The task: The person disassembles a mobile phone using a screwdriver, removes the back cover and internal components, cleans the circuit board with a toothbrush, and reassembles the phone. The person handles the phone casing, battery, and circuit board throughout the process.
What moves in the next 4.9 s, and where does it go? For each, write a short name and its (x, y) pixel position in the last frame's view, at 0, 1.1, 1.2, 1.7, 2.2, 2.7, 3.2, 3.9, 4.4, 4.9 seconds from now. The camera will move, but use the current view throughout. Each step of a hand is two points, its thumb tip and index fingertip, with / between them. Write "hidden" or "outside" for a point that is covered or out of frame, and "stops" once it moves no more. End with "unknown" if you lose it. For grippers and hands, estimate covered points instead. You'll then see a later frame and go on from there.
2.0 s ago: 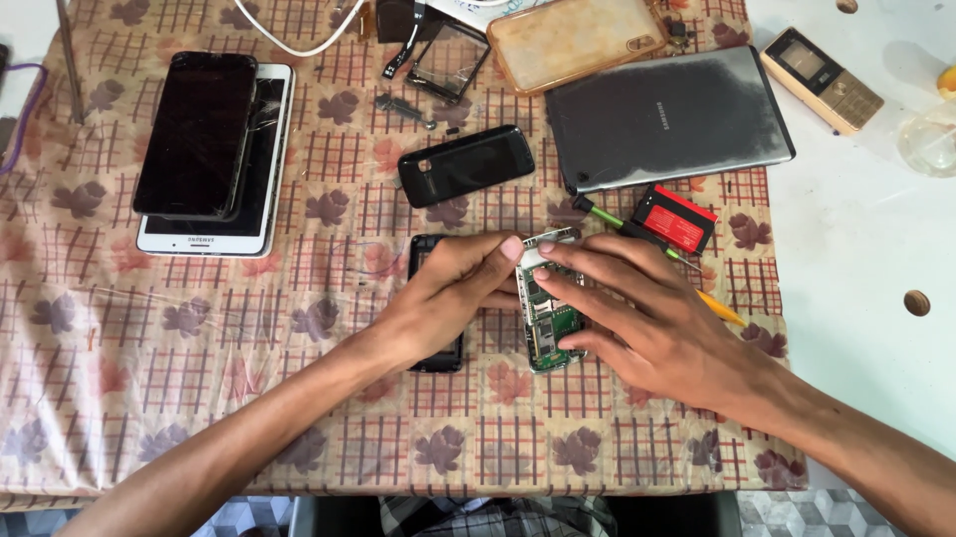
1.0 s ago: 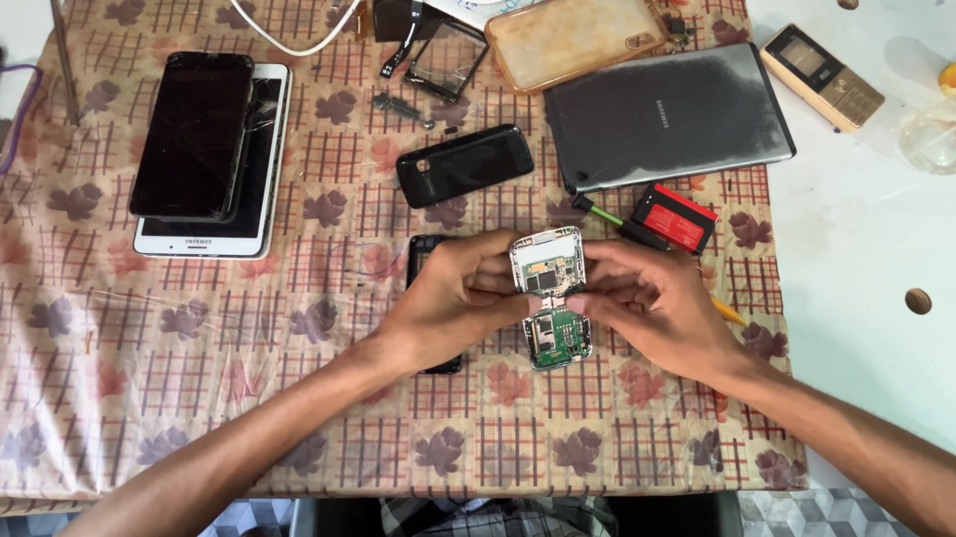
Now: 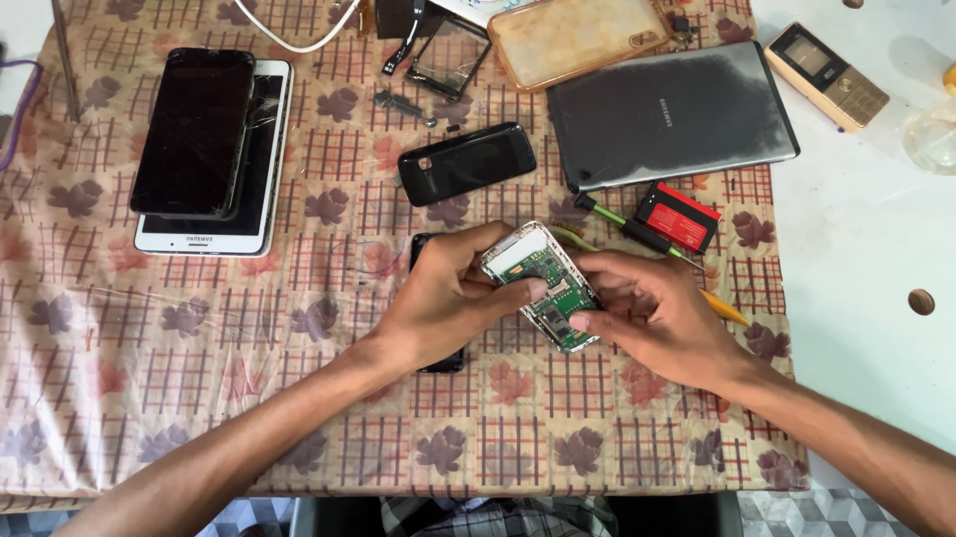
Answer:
phone body with green circuit board: (544, 288) (560, 282) (559, 287) (558, 282) (555, 285) (556, 279) (557, 280) (558, 270) stops
black phone housing frame: (435, 303) (435, 303) (435, 303) (435, 303) (435, 303) (435, 303) (435, 303) (433, 302) (488, 291) (558, 306)
left hand: (542, 290)/(538, 267) (510, 293)/(524, 237) (520, 304)/(533, 255) (526, 304)/(533, 258) (533, 328)/(529, 272) (530, 321)/(533, 268) (504, 337)/(527, 244) (426, 340)/(460, 280) (533, 363)/(581, 323) (515, 372)/(568, 278)
right hand: (580, 323)/(567, 266) (605, 290)/(603, 247) (602, 293)/(593, 254) (587, 294)/(582, 261) (583, 316)/(581, 276) (579, 322)/(579, 268) (600, 288)/(607, 256) (622, 268)/(625, 246) (565, 360)/(555, 293) (597, 334)/(592, 305)

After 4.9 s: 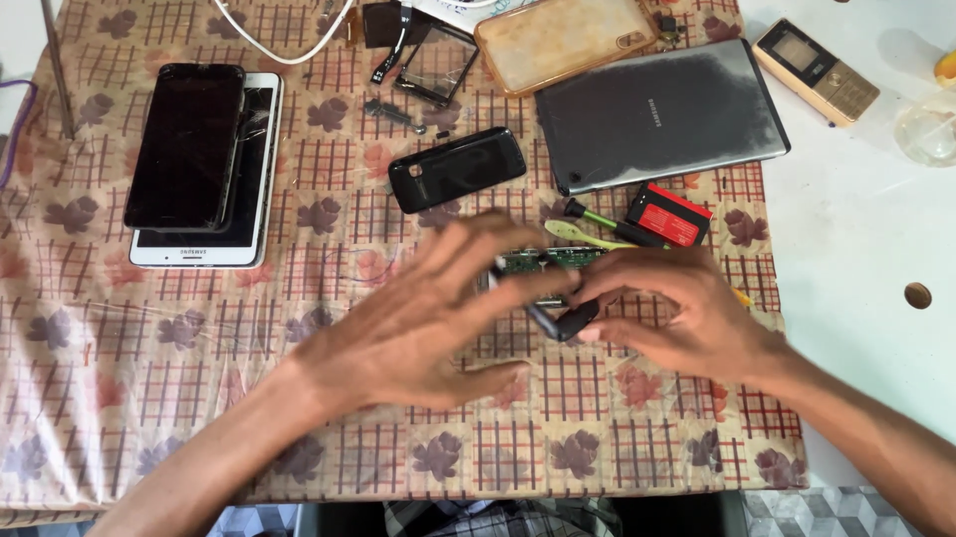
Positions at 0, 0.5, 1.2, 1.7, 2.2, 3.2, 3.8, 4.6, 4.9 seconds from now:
phone body with green circuit board: (548, 264) (548, 264) (545, 277) (542, 278) (539, 282) (540, 279) (543, 279) (543, 279) (536, 283)
black phone housing frame: (547, 306) (546, 293) (545, 280) (541, 279) (536, 283) (535, 277) (541, 276) (541, 277) (533, 283)
left hand: (508, 373)/(555, 279) (489, 335)/(518, 245) (496, 326)/(502, 251) (487, 319)/(503, 250) (475, 320)/(497, 256) (477, 322)/(489, 263) (488, 307)/(497, 248) (489, 319)/(498, 263) (468, 327)/(496, 259)
right hand: (590, 332)/(584, 304) (630, 310)/(611, 291) (610, 312)/(591, 263) (598, 316)/(578, 259) (594, 315)/(580, 261) (590, 315)/(577, 249) (602, 309)/(588, 250) (603, 310)/(590, 258) (595, 317)/(583, 262)

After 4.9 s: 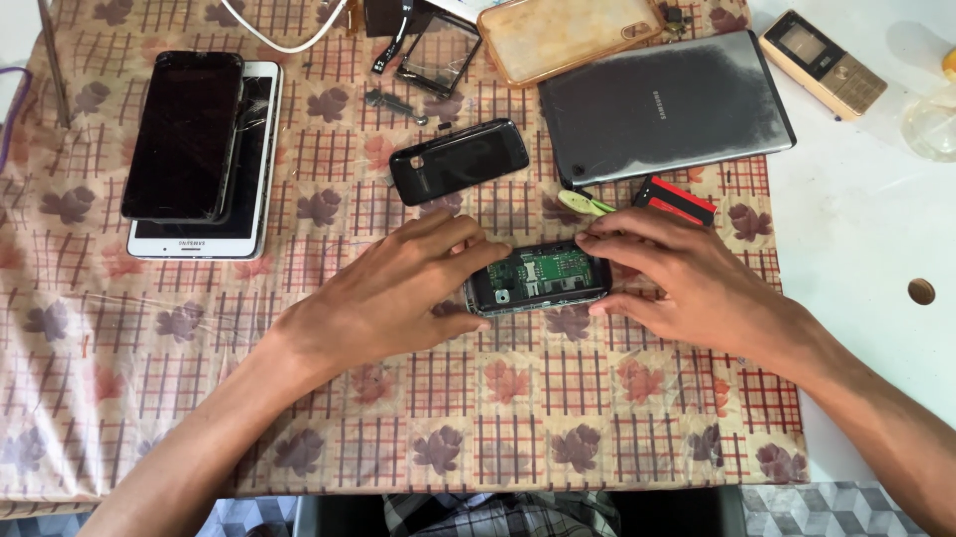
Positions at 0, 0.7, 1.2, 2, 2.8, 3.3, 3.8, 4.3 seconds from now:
black phone housing frame: (538, 277) (527, 288) (525, 288) (537, 255) (552, 268) (556, 269) (560, 273) (540, 264)
left hand: (472, 321)/(501, 253) (460, 336)/(498, 256) (464, 343)/(499, 270) (483, 264)/(501, 240) (511, 281)/(519, 259) (498, 277)/(507, 250) (495, 260)/(512, 245) (489, 307)/(513, 218)
right hand: (600, 313)/(588, 257) (583, 317)/(574, 258) (579, 325)/(574, 269) (607, 270)/(586, 243) (582, 293)/(578, 264) (624, 270)/(607, 254) (605, 284)/(596, 262) (604, 265)/(585, 259)

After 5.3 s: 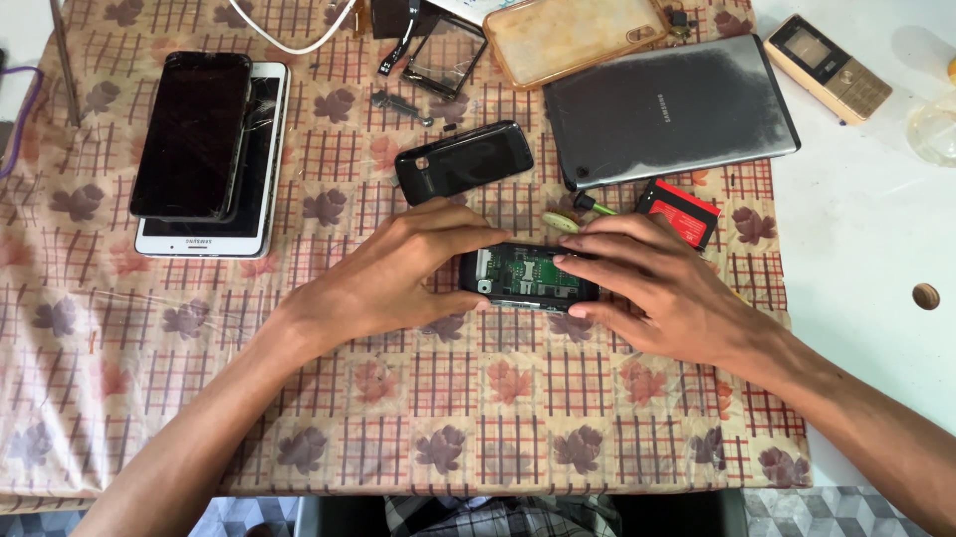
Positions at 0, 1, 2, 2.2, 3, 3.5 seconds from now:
black phone housing frame: (529, 276) (531, 278) (531, 244) (532, 243) (533, 245) (535, 253)
left hand: (467, 306)/(502, 238) (467, 304)/(501, 247) (474, 283)/(492, 205) (476, 280)/(491, 203) (475, 286)/(496, 221) (476, 287)/(501, 231)
right hand: (576, 319)/(562, 267) (582, 321)/(570, 268) (620, 283)/(609, 286) (626, 277)/(608, 286) (620, 315)/(557, 304) (618, 304)/(619, 272)

